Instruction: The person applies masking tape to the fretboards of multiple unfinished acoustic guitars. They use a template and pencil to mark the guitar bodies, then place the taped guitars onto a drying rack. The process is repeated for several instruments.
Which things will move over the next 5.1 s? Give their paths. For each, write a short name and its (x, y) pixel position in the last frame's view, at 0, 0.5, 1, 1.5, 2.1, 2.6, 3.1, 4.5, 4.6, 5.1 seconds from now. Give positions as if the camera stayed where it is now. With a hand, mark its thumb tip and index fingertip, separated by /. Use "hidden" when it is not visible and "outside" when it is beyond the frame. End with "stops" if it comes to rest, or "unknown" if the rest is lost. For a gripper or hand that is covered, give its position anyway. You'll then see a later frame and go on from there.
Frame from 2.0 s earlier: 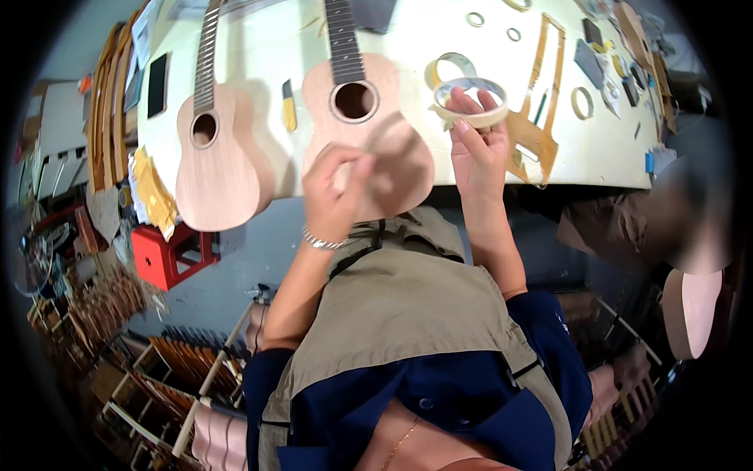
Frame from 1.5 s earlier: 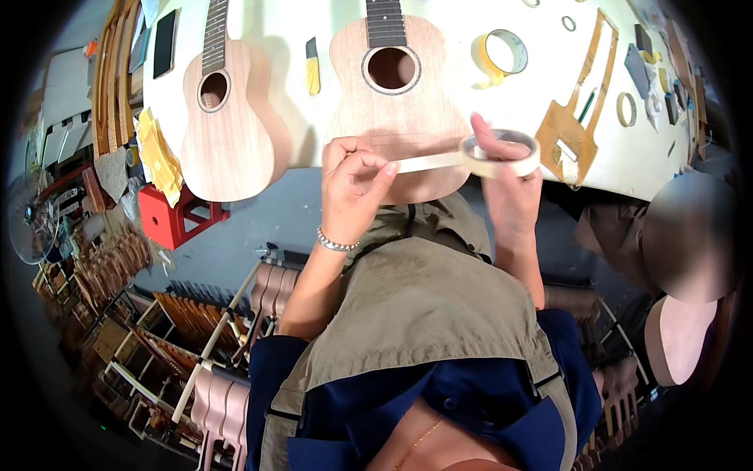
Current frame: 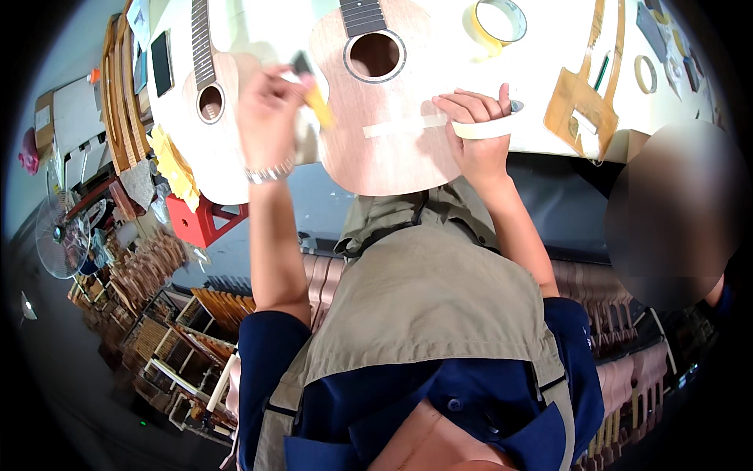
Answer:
unfinished wooden guitar: (375, 60) (375, 60) (375, 60) (375, 60) (375, 60) (375, 60) (375, 60) (375, 60) (375, 60) outside
unfinished wooden guitar: (212, 104) (212, 104) (212, 104) (212, 104) (212, 104) (212, 104) (212, 104) (212, 104) (212, 104) (116, 176)
narrow cream masking tape roll: (486, 120) (479, 126) (354, 130) (211, 171) (278, 146) (281, 144) (286, 140) (550, 22) (566, 20) (566, 20)
blade with yellow taped handle: (312, 92) (418, 157) (184, 144) (179, 142) (179, 142) (179, 142) (189, 138) hidden hidden (180, 82)
left hand: (309, 79)/(301, 72) (410, 130)/(401, 136) (178, 124)/(178, 123) (234, 169)/(229, 164) (229, 163)/(222, 165) (242, 168)/(231, 151) (196, 136)/(188, 132) (199, 53)/(185, 47) (230, 28)/(202, 13) (111, 131)/(88, 88)
right hand: (449, 115)/(439, 102) (430, 143)/(417, 129) (331, 135)/(350, 98) (222, 175)/(215, 153) (281, 135)/(258, 112) (282, 135)/(253, 118) (282, 136)/(255, 121) outside outside outside

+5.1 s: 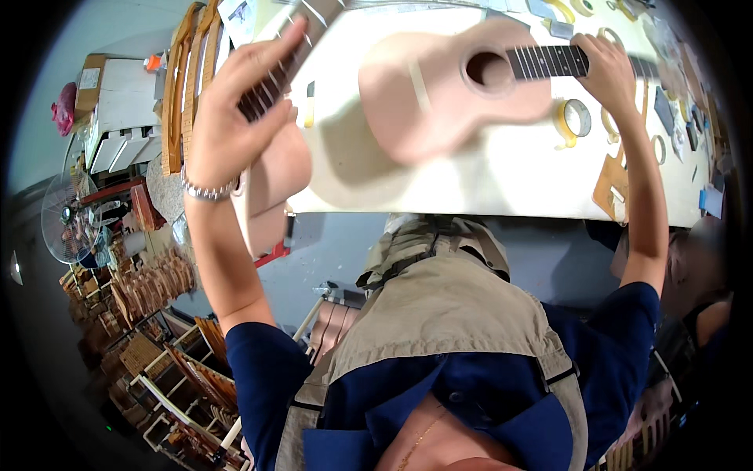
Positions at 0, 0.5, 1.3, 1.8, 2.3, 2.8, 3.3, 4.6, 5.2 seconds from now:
unfinished wooden guitar: (486, 71) (423, 16) (521, 103) stops
unfinished wooden guitar: (265, 153) (321, 176) (334, 155) stops
wide yellow masking tape roll: (573, 119) (573, 119) (543, 173) (567, 227) (560, 223) (557, 223) (546, 217) (574, 200) (561, 194)
blade with yellow taped handle: (309, 105) (309, 105) (309, 105) (309, 105) (309, 105) (309, 105) (309, 105) (363, 156) (397, 168)
left hand: (288, 99)/(311, 31) (397, 199)/(440, 203) (494, 185)/(491, 167) (349, 163)/(346, 160) (351, 158)/(326, 138) (375, 187)/(360, 148) (394, 115)/(384, 92) (363, 164)/(356, 138) (401, 174)/(397, 161)
right hand: (573, 62)/(569, 41) (494, 90)/(508, 70) (516, 180)/(537, 154) (545, 218)/(582, 202) (542, 212)/(581, 207) (537, 210)/(580, 207) (527, 196)/(542, 180) (556, 187)/(587, 176) (540, 180)/(580, 173)

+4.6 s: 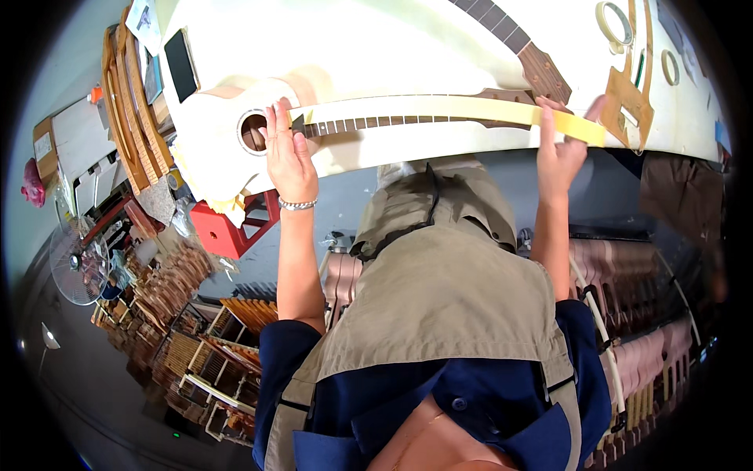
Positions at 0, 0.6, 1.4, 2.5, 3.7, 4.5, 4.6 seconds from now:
wide yellow masking tape roll: (578, 127) (559, 117) (554, 113) (503, 137) (543, 104) (534, 108) (534, 107)
blade with yellow taped handle: (294, 122) (338, 123) (454, 122) hidden (399, 135) (407, 134) (414, 130)
left hand: (297, 131)/(281, 104) (346, 128)/(338, 114) (458, 115)/(443, 91) (429, 137)/(420, 138) (327, 147)/(277, 116) (406, 138)/(397, 128) (410, 138)/(400, 128)
right hand: (551, 112)/(591, 95) (528, 101)/(580, 89) (521, 98)/(564, 76) (502, 142)/(522, 88) (509, 93)/(572, 81) (497, 93)/(547, 71) (497, 94)/(545, 70)

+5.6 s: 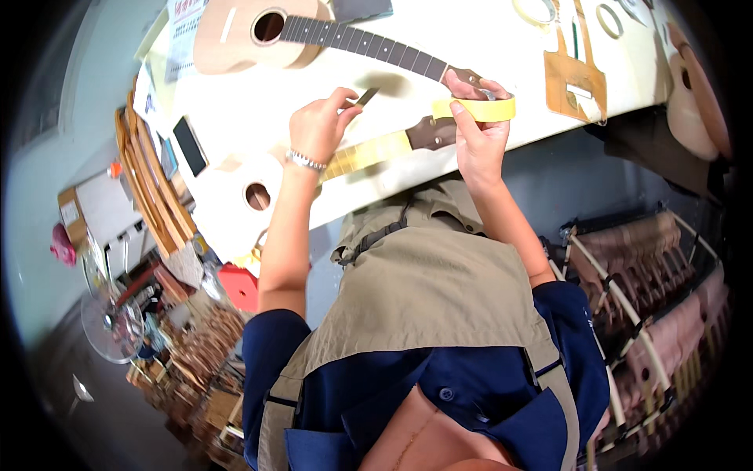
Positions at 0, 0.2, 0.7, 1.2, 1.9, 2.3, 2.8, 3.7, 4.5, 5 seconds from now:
wide yellow masking tape roll: (482, 110) (476, 100) (530, 111) (506, 101) (500, 101) (503, 103) (504, 102) (464, 84) (494, 103) (489, 101)
blade with yellow taped handle: (360, 101) (355, 103) (344, 106) (344, 106) (344, 106) (344, 106) (431, 92) hidden (396, 104) (396, 104)
left hand: (355, 112)/(351, 97) (407, 103)/(405, 89) (293, 36)/(289, 35) (291, 26)/(268, 13) (344, 64)/(324, 19) (362, 112)/(363, 96) (435, 91)/(436, 67) (424, 94)/(418, 90) (294, 37)/(288, 32) (309, 59)/(290, 20)
right hand: (456, 107)/(475, 84) (451, 100)/(482, 78) (544, 114)/(555, 101) (485, 91)/(496, 82) (474, 88)/(526, 82) (485, 90)/(518, 82) (474, 86)/(502, 74) (449, 101)/(472, 79) (471, 92)/(517, 84) (466, 92)/(521, 83)

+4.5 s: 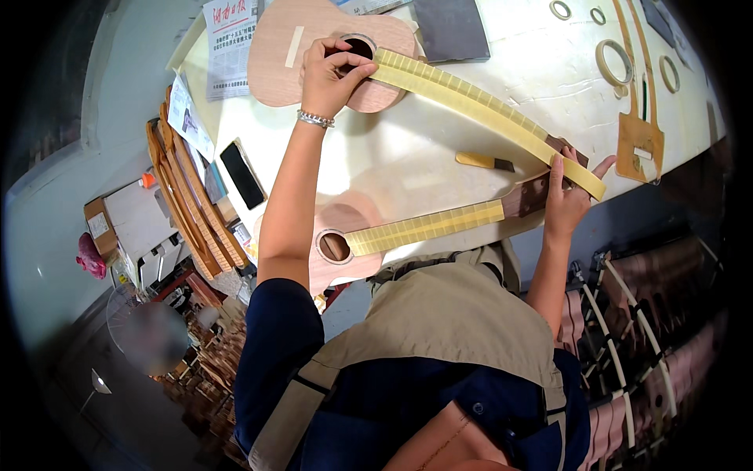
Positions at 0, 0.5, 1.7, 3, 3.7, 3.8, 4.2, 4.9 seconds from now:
unfinished wooden guitar: (359, 55) (359, 55) (359, 55) (359, 55) (359, 55) (344, 71) (319, 14) (354, 213)
unfinished wooden guitar: (335, 246) (335, 246) (335, 246) (335, 246) (335, 246) (335, 246) (335, 239) (427, 421)
wide yellow masking tape roll: (581, 178) (578, 176) (584, 179) (637, 87) (620, 2) (620, 2) (620, 2) hidden
left hand: (371, 69)/(364, 62) (392, 100)/(371, 51) (491, 164)/(493, 147) (445, 159)/(448, 126) (478, 136)/(494, 90) (468, 124)/(492, 86) (421, 29)/outside (155, 368)/(121, 292)
right hand: (558, 159)/(597, 151) (553, 157)/(601, 153) (567, 174)/(575, 137) (619, 94)/(634, 81) (590, 47)/(591, 36) (555, 169)/(545, 170) (433, 196)/(421, 197) unknown

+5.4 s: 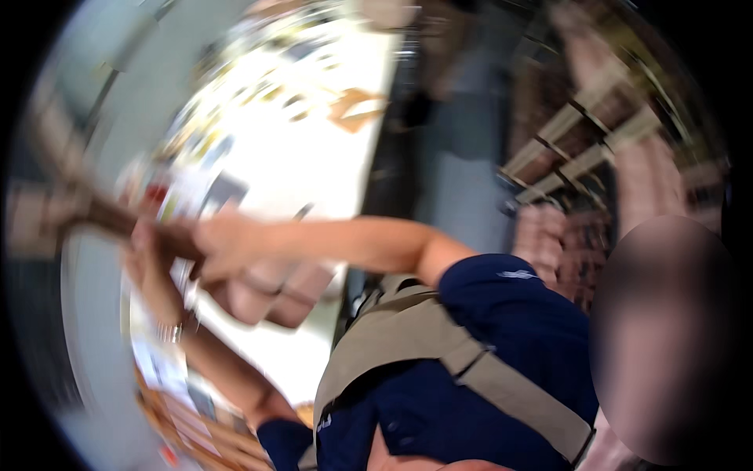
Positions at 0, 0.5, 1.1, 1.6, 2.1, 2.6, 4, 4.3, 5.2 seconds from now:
unfinished wooden guitar: (235, 283) (514, 179) (657, 246) (651, 258) (646, 260) hidden hidden hidden hidden
unfinished wooden guitar: (288, 288) (550, 216) (654, 278) (651, 285) (648, 289) hidden hidden hidden hidden
blade with yellow taped handle: (302, 213) (302, 213) (302, 213) (302, 213) (302, 213) (302, 213) hidden (259, 279) (257, 267)
unfinished wooden guitar: hidden hidden hidden (635, 321) (642, 327) (608, 233) (249, 345) stops
unfinished wooden guitar: hidden hidden hidden hidden (639, 351) (624, 269) (311, 192) (292, 238) (285, 233)
green pencil: (316, 94) (316, 94) (316, 94) (316, 94) (316, 94) (316, 94) (316, 94) (316, 94) (348, 98)
left hand: (145, 230)/(148, 209) (475, 135)/(453, 67) (514, 137)/(513, 112) (501, 149)/(502, 127) (479, 167)/(481, 149) (519, 237)/(532, 196) (291, 239)/(282, 237) (276, 291)/(269, 301) (316, 251)/(302, 269)
right hand: (212, 279)/(184, 242) (553, 162)/(559, 150) (704, 257)/(697, 272) (690, 266)/(685, 279) (686, 323)/(681, 339) (657, 205)/(667, 209) (221, 182)/(237, 192) (212, 222)/(231, 231) (361, 116)/(348, 104)

